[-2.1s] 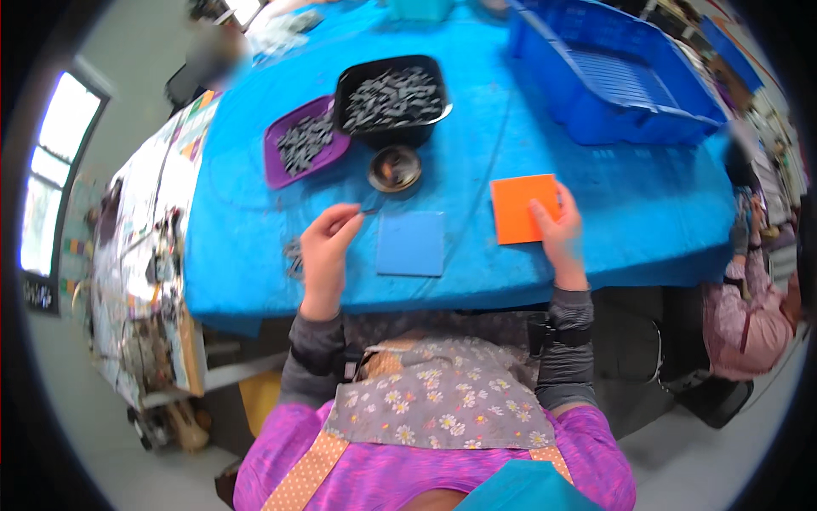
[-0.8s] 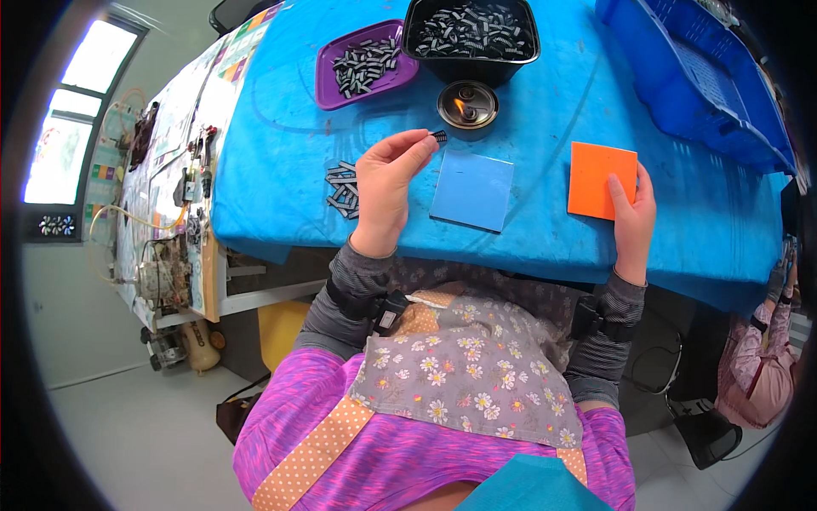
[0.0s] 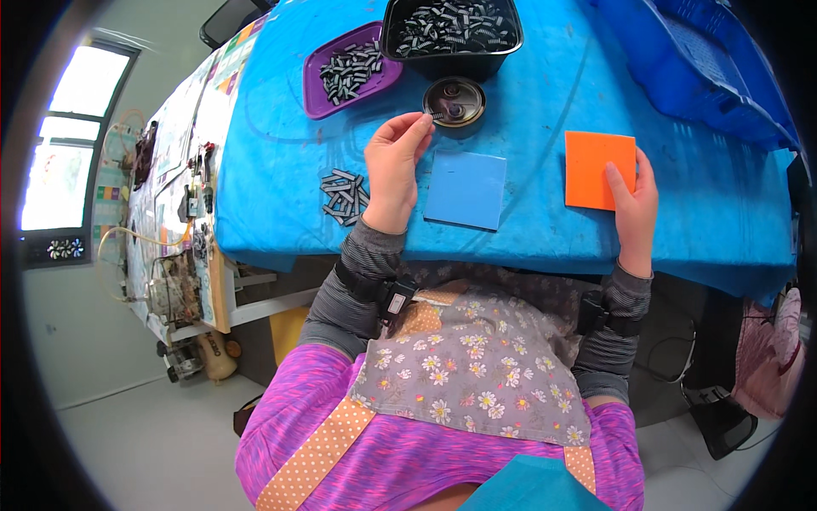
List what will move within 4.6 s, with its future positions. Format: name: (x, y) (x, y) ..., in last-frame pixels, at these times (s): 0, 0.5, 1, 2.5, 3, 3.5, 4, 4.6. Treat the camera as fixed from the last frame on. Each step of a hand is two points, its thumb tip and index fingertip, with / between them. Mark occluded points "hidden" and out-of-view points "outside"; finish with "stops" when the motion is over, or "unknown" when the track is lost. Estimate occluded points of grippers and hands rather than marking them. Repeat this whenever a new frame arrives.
orange square tile: (600, 171) (600, 172) (606, 172) (599, 171) (546, 187) (489, 198) (538, 185) (601, 168)
black and white striped ribbon piece: (433, 116) (424, 123) (419, 171) (450, 118) (470, 216) (471, 220) (471, 218) (435, 199)
left hand: (425, 120)/(422, 115) (407, 131)/(401, 130) (409, 183)/(407, 184) (440, 132)/(446, 128) (449, 236)/(461, 228) (451, 240)/(462, 232) (452, 238)/(464, 230) (434, 209)/(425, 198)
right hand: (611, 163)/(621, 145) (611, 164)/(620, 146) (616, 164)/(626, 145) (611, 164)/(620, 145) (561, 177)/(571, 146) (499, 196)/(492, 153) (550, 173)/(556, 138) (614, 158)/(620, 142)

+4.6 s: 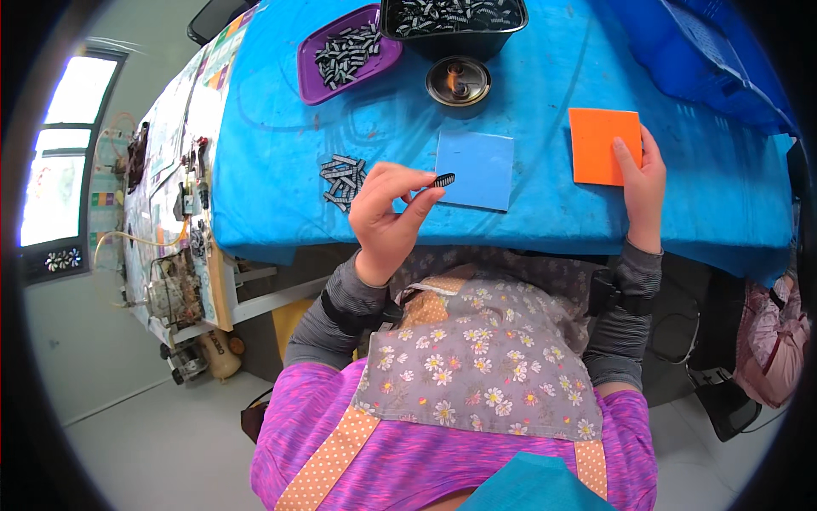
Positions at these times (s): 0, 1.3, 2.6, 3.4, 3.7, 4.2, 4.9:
orange square tile: (605, 147) (574, 179) (642, 201) (620, 208) (620, 193) (604, 178) (573, 153)
black and white striped ribbon piece: (442, 180) (365, 174) hidden hidden hidden hidden hidden
left hand: (440, 191)/(431, 180) (352, 183)/(345, 169) (473, 207)/(483, 177) (326, 175)/(332, 163) (174, 285)/(144, 296) (347, 210)/(341, 197) (350, 203)/(343, 192)
right hand: (619, 137)/(623, 121) (587, 165)/(594, 146) (654, 176)/(629, 139) (634, 188)/(620, 155) (636, 171)/(622, 145) (626, 160)/(613, 136) (598, 149)/(605, 132)

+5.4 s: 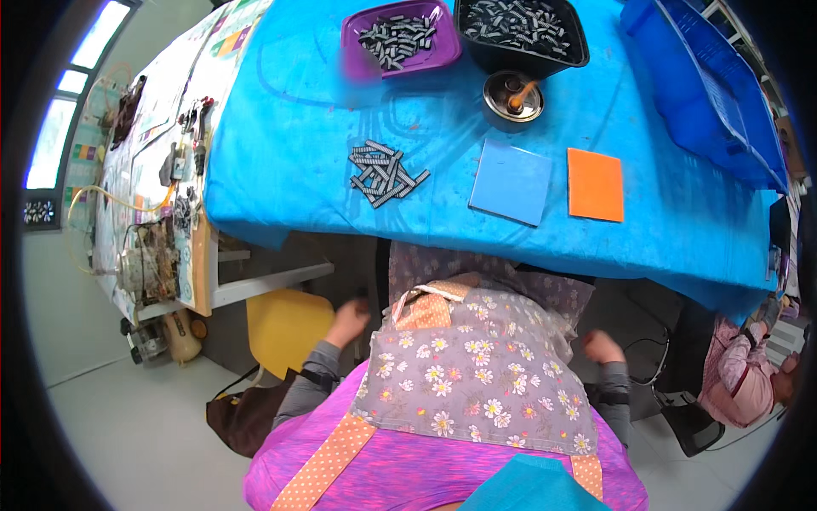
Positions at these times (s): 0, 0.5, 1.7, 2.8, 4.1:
black and white striped ribbon piece: hidden hidden hidden (494, 175) (519, 145)
right hand: (578, 344)/(578, 344) (530, 315)/(534, 311) (576, 305)/(573, 304) (509, 194)/(513, 177) (526, 153)/(526, 146)

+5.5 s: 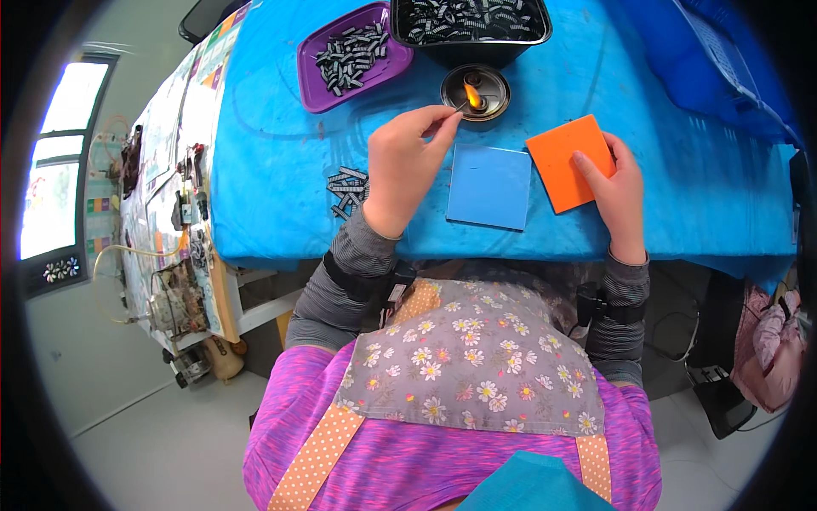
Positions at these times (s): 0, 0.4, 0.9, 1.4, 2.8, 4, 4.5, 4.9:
orange square tile: (571, 164) (570, 163) (572, 164) (548, 182) (533, 188) (614, 166) stops
black and white striped ribbon piece: (461, 110) (464, 108) (463, 107) (483, 205) (483, 206) hidden hidden hidden
black and white striped ribbon piece: hidden hidden hidden hidden hidden (364, 175) (378, 145) (382, 123)
left hand: (455, 120)/(449, 110) (456, 119)/(449, 110) (456, 120)/(450, 117) (461, 219)/(471, 208) (463, 215)/(468, 207) (354, 176)/(355, 164) (369, 157)/(366, 147) (379, 128)/(383, 118)
right hand: (578, 153)/(591, 137) (577, 154)/(589, 138) (577, 155)/(590, 138) (557, 170)/(568, 151) (548, 182)/(554, 153) (624, 154)/(630, 143) stops

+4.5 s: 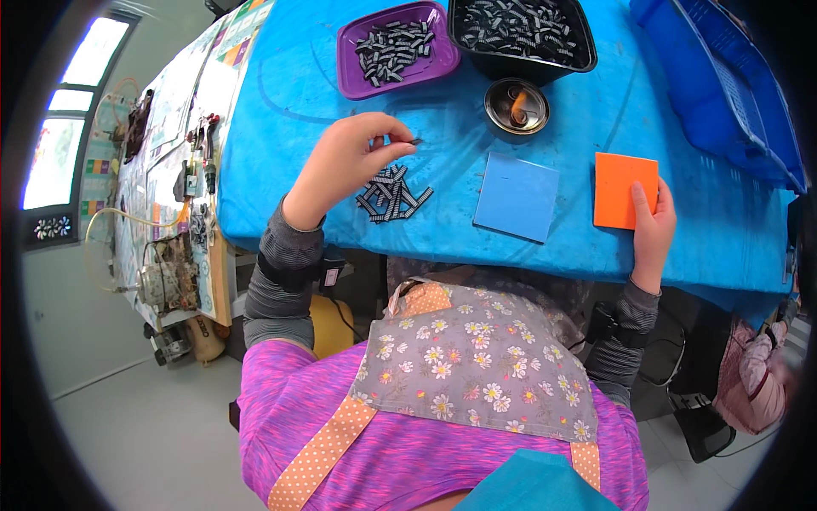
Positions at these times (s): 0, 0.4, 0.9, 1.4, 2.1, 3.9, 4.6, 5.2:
orange square tile: (625, 192) (625, 191) (625, 191) (624, 191) (622, 192) (606, 200) (525, 213) (642, 190)
black and white striped ribbon piece: (414, 142) (426, 120) (443, 115) (462, 116) (491, 111) (502, 212) (500, 221) hidden
left hand: (403, 152)/(401, 141) (423, 125)/(427, 115) (435, 133)/(439, 119) (453, 123)/(455, 114) (478, 114)/(469, 103) (478, 219)/(478, 219) (477, 241)/(483, 237) (477, 228)/(488, 218)

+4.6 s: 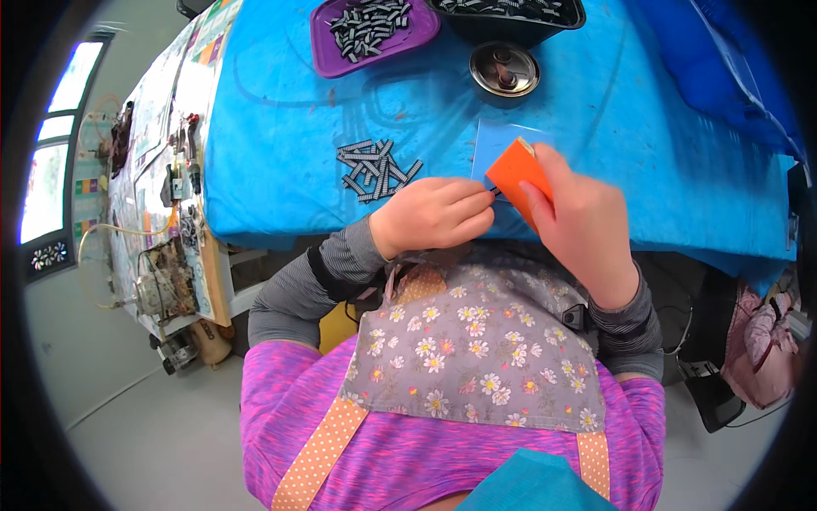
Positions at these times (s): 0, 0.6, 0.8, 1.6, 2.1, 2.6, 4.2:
orange square tile: (521, 181) (642, 153) (637, 151) stops
black and white striped ribbon piece: (495, 192) hidden hidden (470, 156) hidden hidden hidden
black and white striped ribbon piece: hidden hidden hidden hidden hidden (367, 148) (474, 73)
left hand: (473, 214)/(478, 210) (471, 201)/(482, 189) (478, 205)/(485, 191) (460, 159)/(466, 155) (355, 118)/(352, 107) (355, 146)/(352, 140) (459, 76)/(450, 74)
right hand: (531, 187)/(533, 147) (656, 144)/(660, 131) (649, 143)/(652, 130) stops

